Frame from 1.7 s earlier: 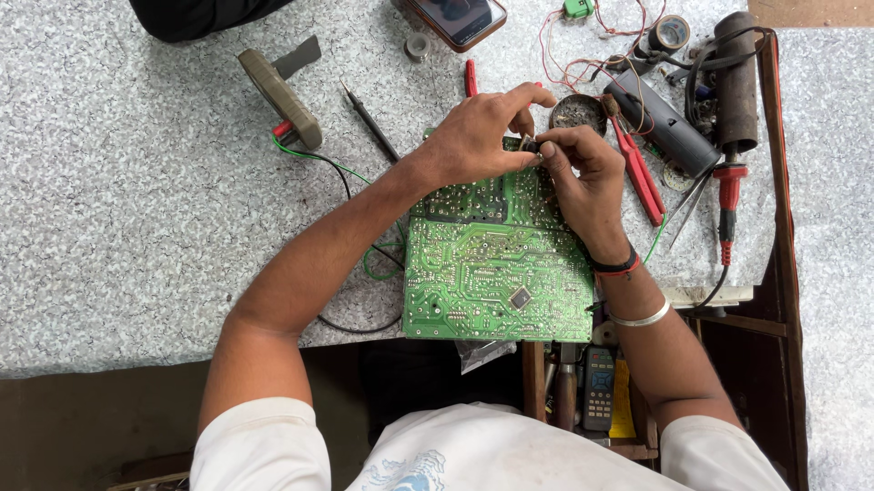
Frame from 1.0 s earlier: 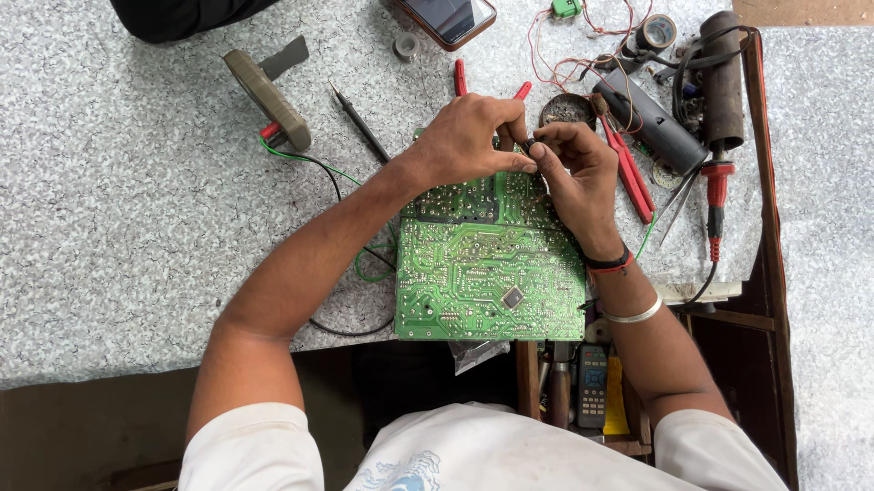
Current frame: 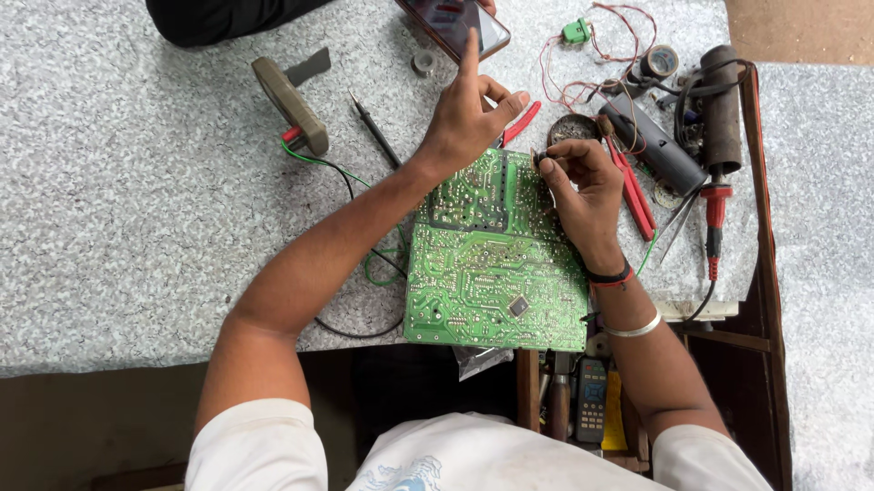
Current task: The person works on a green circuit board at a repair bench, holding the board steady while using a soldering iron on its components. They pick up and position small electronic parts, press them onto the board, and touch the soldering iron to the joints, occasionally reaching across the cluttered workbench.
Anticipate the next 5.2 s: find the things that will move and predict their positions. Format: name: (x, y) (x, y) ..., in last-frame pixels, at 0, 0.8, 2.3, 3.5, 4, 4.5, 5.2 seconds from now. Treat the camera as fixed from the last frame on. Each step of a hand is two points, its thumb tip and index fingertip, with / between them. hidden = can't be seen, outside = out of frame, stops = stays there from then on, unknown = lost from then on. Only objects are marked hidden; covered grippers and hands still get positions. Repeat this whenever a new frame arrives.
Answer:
small brown circuit module with black component: (539, 160) (538, 159) (517, 161) (509, 170) (509, 164) (512, 164) (507, 179)
left hand: (525, 96)/(464, 27) (509, 84)/(446, 29) outside (510, 191)/(511, 160) (504, 193)/(502, 165) (507, 193)/(495, 169) (512, 206)/(504, 174)
right hand: (544, 163)/(551, 152) (543, 164)/(550, 154) (517, 165)/(525, 156) (517, 176)/(521, 167) (514, 174)/(515, 166) (520, 159)/(522, 134) (516, 188)/(522, 176)

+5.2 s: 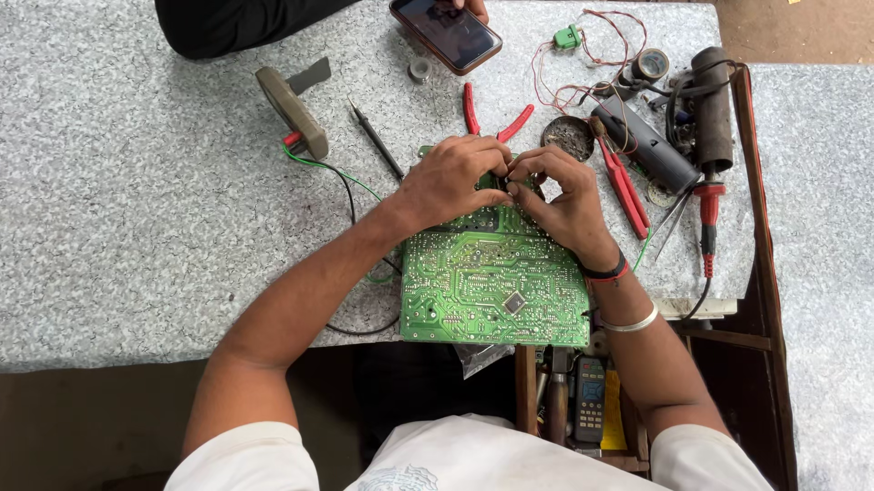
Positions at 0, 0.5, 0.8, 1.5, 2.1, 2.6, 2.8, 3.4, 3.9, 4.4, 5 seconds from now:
left hand: (509, 207)/(501, 177) (509, 197)/(507, 148) (510, 196)/(505, 142) (494, 189)/(498, 158) (507, 201)/(498, 167) (501, 199)/(488, 172) (496, 193)/(486, 167) (493, 188)/(505, 151) (489, 191)/(498, 161) (496, 204)/(483, 177) (490, 188)/(495, 158)
right hand: (513, 189)/(518, 178) (516, 186)/(521, 174) (518, 180)/(522, 170) (514, 188)/(522, 178) (527, 175)/(530, 170) (514, 187)/(520, 166) (510, 187)/(523, 167) (510, 186)/(514, 166) (511, 181)/(509, 166) (509, 189)/(511, 160) (508, 182)/(515, 154)

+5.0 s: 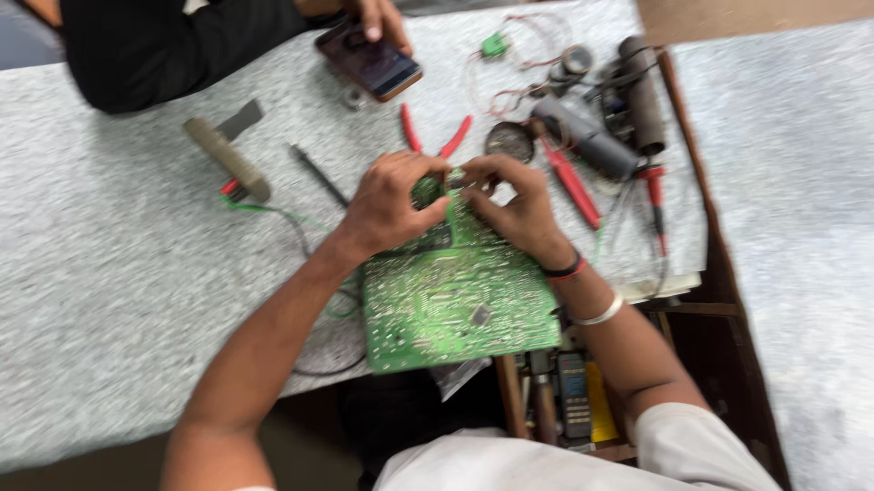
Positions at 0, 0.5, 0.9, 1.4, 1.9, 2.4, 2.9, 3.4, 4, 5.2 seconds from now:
left hand: (445, 201)/(446, 171) (447, 203)/(445, 176) (445, 204)/(448, 171) (446, 206)/(445, 177) (457, 203)/(449, 175) (462, 212)/(448, 185) (455, 203)/(453, 169) (458, 206)/(458, 164) (456, 209)/(450, 178) (456, 203)/(463, 164)
right hand: (462, 193)/(464, 165) (473, 206)/(511, 219) (462, 205)/(463, 185) (461, 196)/(461, 186) (470, 192)/(467, 167) (468, 196)/(464, 177) stops

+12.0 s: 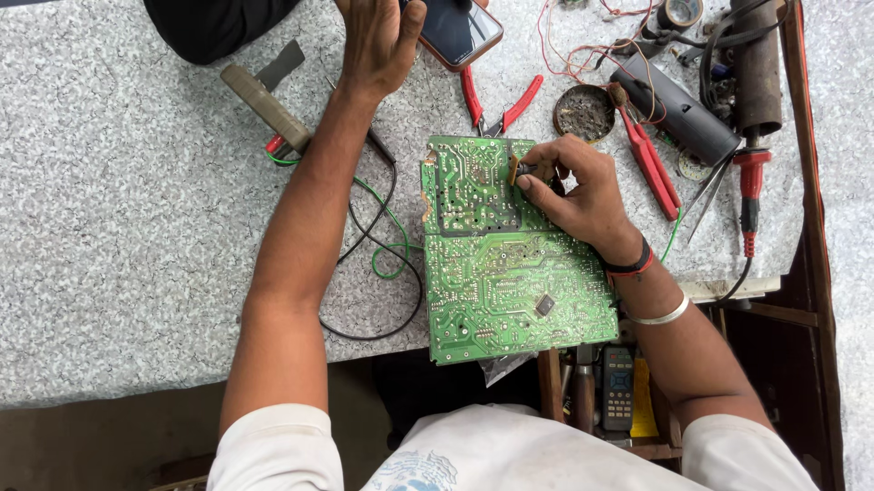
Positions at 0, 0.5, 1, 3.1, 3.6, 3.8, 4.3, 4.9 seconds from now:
small brown circuit module with black component: (519, 170) (517, 167) (515, 161) (514, 160) (516, 161) (515, 162) (518, 162) (545, 122)
right hand: (520, 180)/(530, 162) (521, 177)/(529, 159) (519, 175)/(525, 157) (518, 173)/(526, 155) (520, 174)/(528, 156) (519, 174)/(529, 156) (522, 170)/(530, 155) (547, 132)/(552, 116)

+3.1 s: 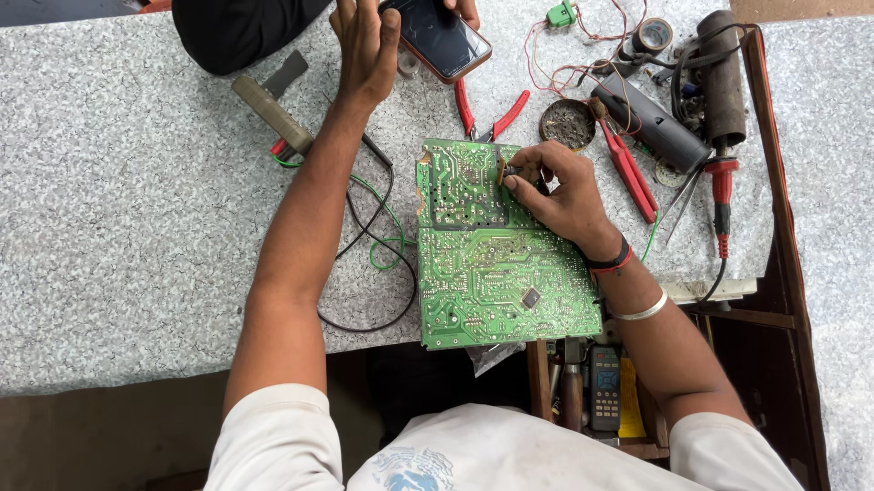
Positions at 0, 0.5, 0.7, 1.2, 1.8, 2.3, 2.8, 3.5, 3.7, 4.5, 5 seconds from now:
small brown circuit module with black component: (505, 170) (507, 171) (507, 172) (509, 172) (534, 136) (530, 136) (531, 143) (528, 143) (526, 142) (517, 138) (517, 145)
right hand: (509, 183)/(516, 166) (511, 183)/(519, 166) (510, 183)/(519, 167) (513, 179)/(520, 166) (536, 145)/(541, 131) (536, 146)/(539, 129) (526, 150)/(537, 138) (534, 153)/(539, 148) (529, 152)/(537, 142) (531, 153)/(546, 115) (527, 156)/(540, 113)

